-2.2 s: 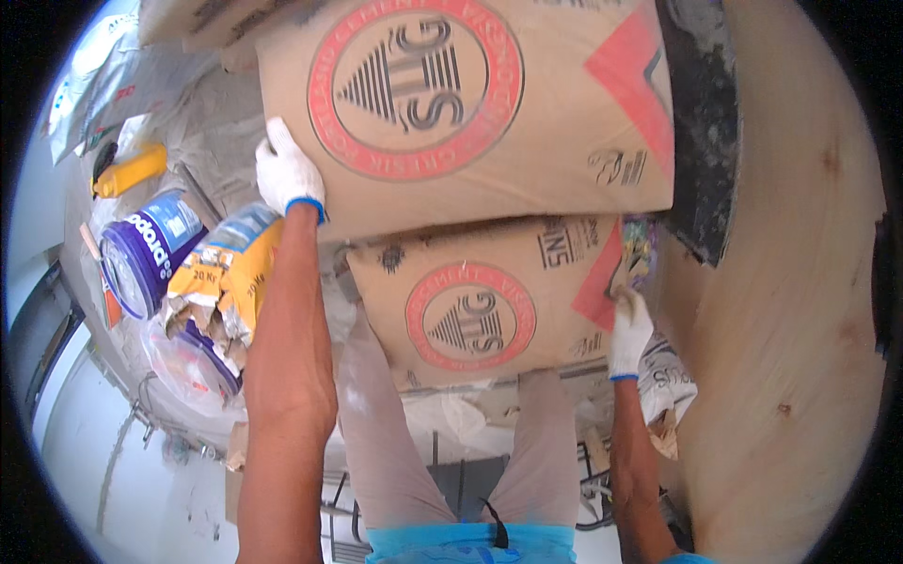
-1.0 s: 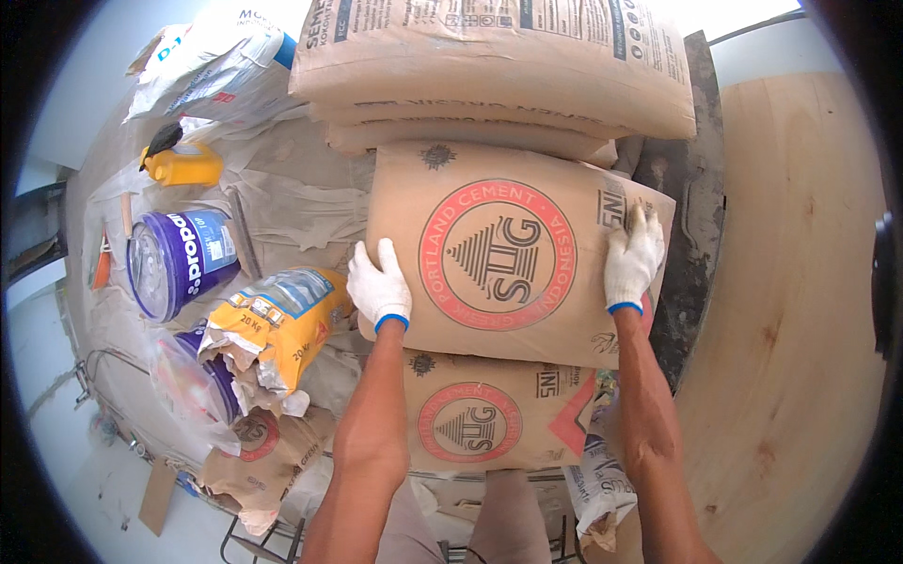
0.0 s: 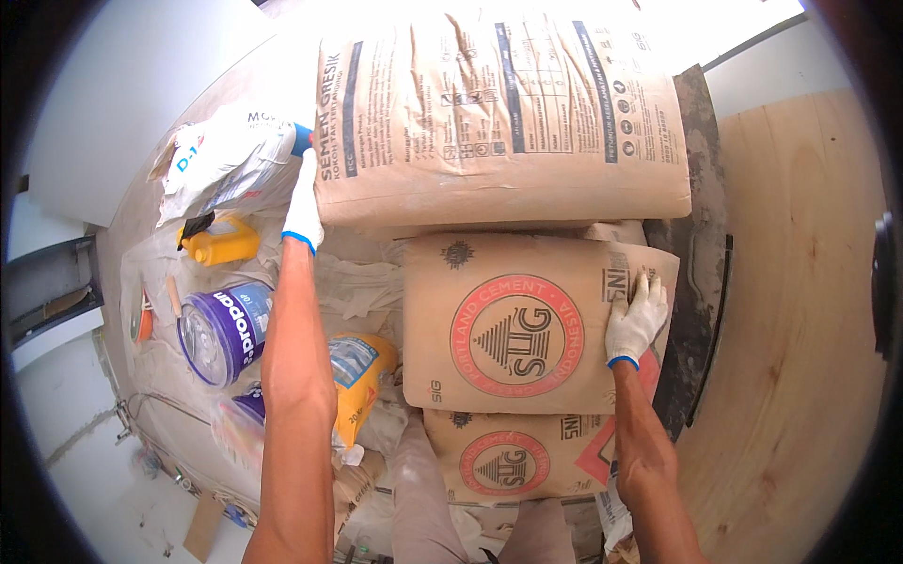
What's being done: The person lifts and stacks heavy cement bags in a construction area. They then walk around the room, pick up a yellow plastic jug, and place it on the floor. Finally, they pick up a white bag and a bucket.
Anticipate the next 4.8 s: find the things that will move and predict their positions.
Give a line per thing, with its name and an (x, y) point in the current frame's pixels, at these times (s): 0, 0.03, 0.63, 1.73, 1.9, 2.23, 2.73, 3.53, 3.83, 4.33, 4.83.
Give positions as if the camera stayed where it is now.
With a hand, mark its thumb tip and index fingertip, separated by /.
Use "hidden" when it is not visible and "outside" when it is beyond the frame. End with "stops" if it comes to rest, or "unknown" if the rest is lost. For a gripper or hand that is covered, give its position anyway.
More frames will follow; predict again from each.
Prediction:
left hand: (311, 153)/(330, 152) (311, 153)/(330, 152) (301, 173)/(318, 172) (293, 157)/(307, 154) (291, 160)/(305, 158) (289, 154)/(301, 150) (303, 156)/(302, 146) (289, 166)/(300, 166) (309, 228)/(291, 220) (399, 275)/(402, 295) (400, 274)/(404, 294)
right hand: (623, 300)/(647, 274) (623, 300)/(647, 274) (621, 300)/(645, 274) (615, 300)/(644, 273) (617, 300)/(645, 272) (622, 291)/(646, 269) (631, 295)/(649, 270) (622, 297)/(645, 274) (621, 296)/(648, 274) (623, 300)/(646, 276) (704, 139)/(685, 138)

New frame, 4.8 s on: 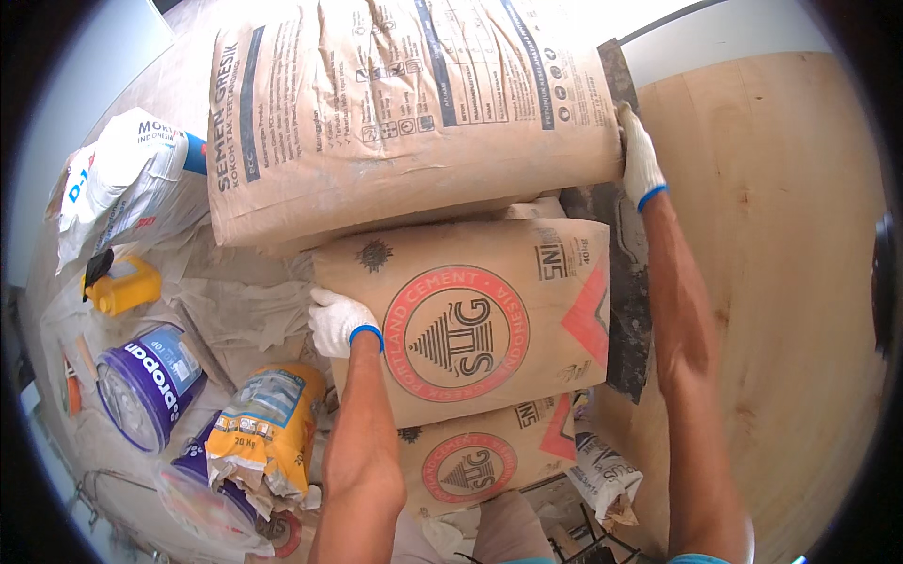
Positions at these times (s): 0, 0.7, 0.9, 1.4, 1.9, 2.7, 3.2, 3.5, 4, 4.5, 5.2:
brown Semen Gresik cement bag with printed tables: (409, 102) (394, 118) (392, 125) (391, 114) (393, 107) (398, 121) (406, 166) (405, 166) (410, 169) (416, 187) (420, 166)
left hand: (314, 289)/(320, 311) (317, 288)/(327, 310) (317, 289)/(327, 309) (318, 292)/(324, 312) (184, 195)/(199, 191) (190, 157)/(212, 159) (240, 279)/(267, 268) (265, 319)/(284, 306) (260, 207)/(248, 221) (258, 198)/(242, 212) (245, 210)/(223, 208)
right hand: (628, 107)/(605, 108) (620, 88)/(594, 95) (616, 110)/(590, 116) (610, 117)/(607, 130) (606, 115)/(602, 135) (600, 112)/(599, 129) (613, 104)/(604, 104) (615, 102)/(606, 106) (613, 98)/(608, 104) (621, 96)/(599, 106) (623, 176)/(608, 186)

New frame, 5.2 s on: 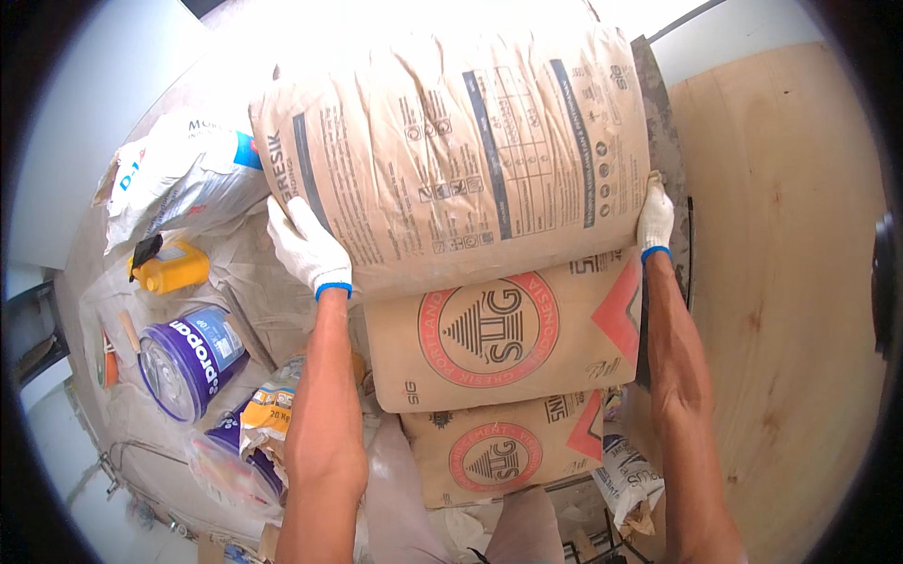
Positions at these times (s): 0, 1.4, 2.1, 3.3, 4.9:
brown Semen Gresik cement bag with printed tables: (459, 162) (454, 184) (469, 167) (497, 177) (443, 242)
left hand: (293, 200)/(273, 198) (288, 196)/(268, 191) (268, 185)/(253, 180) (364, 29)/(344, 21) (349, 78)/(342, 66)
right hand: (655, 174)/(643, 184) (662, 193)/(639, 195) (613, 258)/(638, 254) (607, 252)/(630, 247) (612, 253)/(627, 255)

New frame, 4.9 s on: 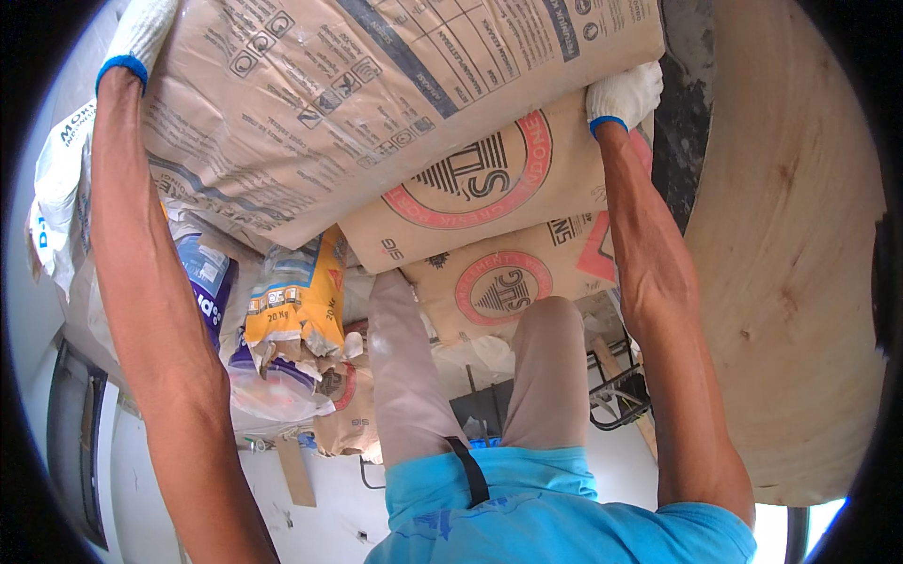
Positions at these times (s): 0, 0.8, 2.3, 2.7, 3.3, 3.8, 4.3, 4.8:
brown Semen Gresik cement bag with printed tables: (374, 70) (380, 74) (374, 23) (339, 33) (360, 50) (360, 78) (357, 79) (366, 82)
left hand: outside (191, 28)/(153, 27) unknown

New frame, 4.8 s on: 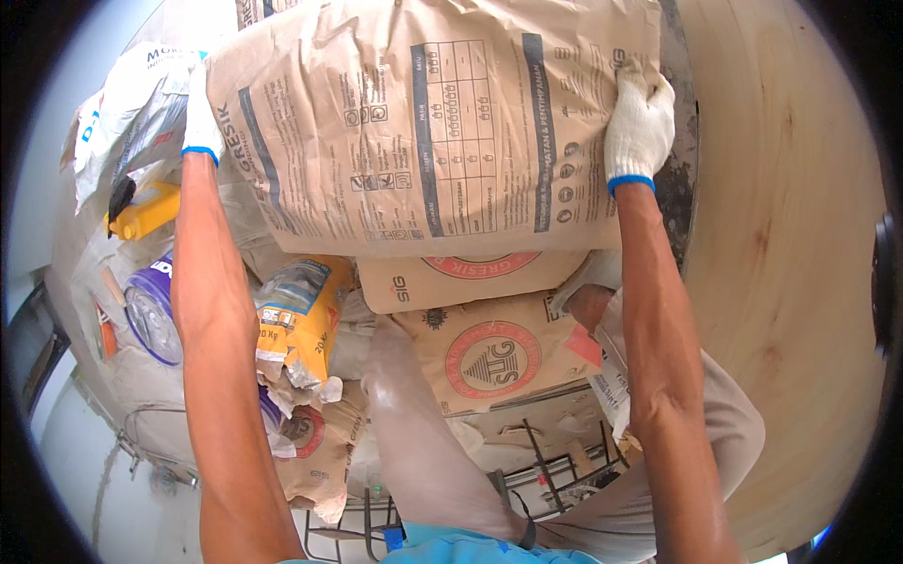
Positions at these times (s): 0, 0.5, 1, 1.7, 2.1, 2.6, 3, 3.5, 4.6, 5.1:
brown Semen Gresik cement bag with printed tables: (423, 124) (415, 145) (426, 142) (433, 165) (444, 175) (448, 201) (441, 211) (436, 213) (453, 217) (456, 224)
left hand: (198, 66)/(222, 61) (191, 169)/(222, 155) (220, 194)/(250, 183) (244, 213)/(270, 197) (239, 186)/(269, 178) (233, 176)/(260, 174) (240, 178)/(272, 174) (254, 186)/(279, 180) (277, 294)/(294, 278) (303, 278)/(303, 267)
right hand: (629, 65)/(652, 78) (594, 18)/(609, 22) (613, 7)/(597, 19) (621, 16)/(602, 21) (663, 130)/(636, 124) (652, 190)/(647, 178) (644, 183)/(649, 177) (644, 182)/(651, 176) (613, 100)/(615, 105) (621, 92)/(614, 91)

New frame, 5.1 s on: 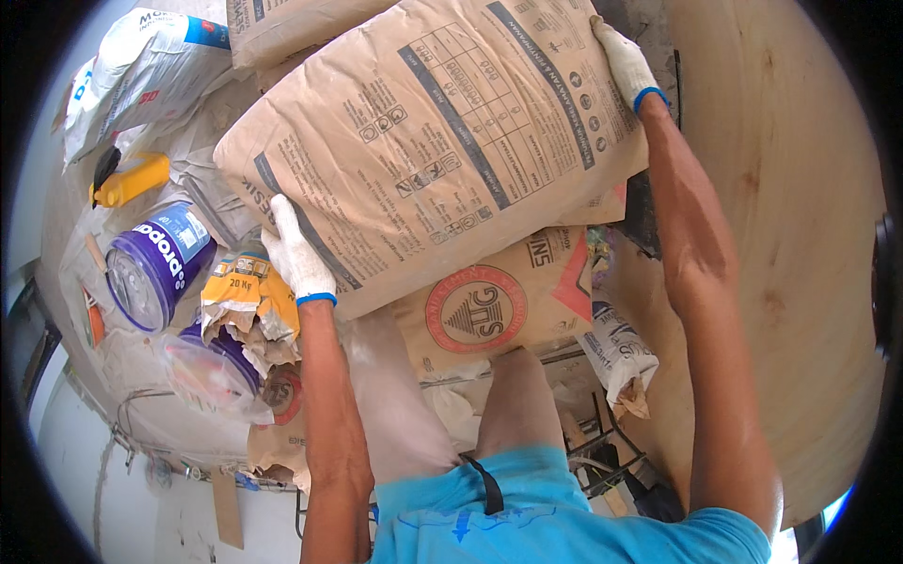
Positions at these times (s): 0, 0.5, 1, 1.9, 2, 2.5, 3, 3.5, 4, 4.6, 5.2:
brown Semen Gresik cement bag with printed tables: (430, 144) (431, 149) (436, 150) (433, 145) (432, 148) (445, 164) (445, 169) (432, 178) (427, 178) (432, 181) (443, 176)
left hand: (272, 203)/(276, 203) (266, 188)/(274, 177) (233, 171)/(257, 161) (210, 197)/(231, 186) (209, 215)/(231, 202) (251, 251)/(271, 235) (296, 280)/(309, 258) (316, 280)/(333, 263) (331, 281)/(341, 267) (296, 267)/(308, 246) (292, 244)/(304, 228)
right hand: (596, 22)/(591, 28) (608, 42)/(607, 41) (617, 135)/(613, 143) (598, 202)/(618, 188) (598, 198)/(619, 182) (630, 174)/(633, 163) (644, 129)/(623, 130) (592, 28)/(612, 4) outside (623, 86)/(625, 79) (659, 129)/(661, 124)

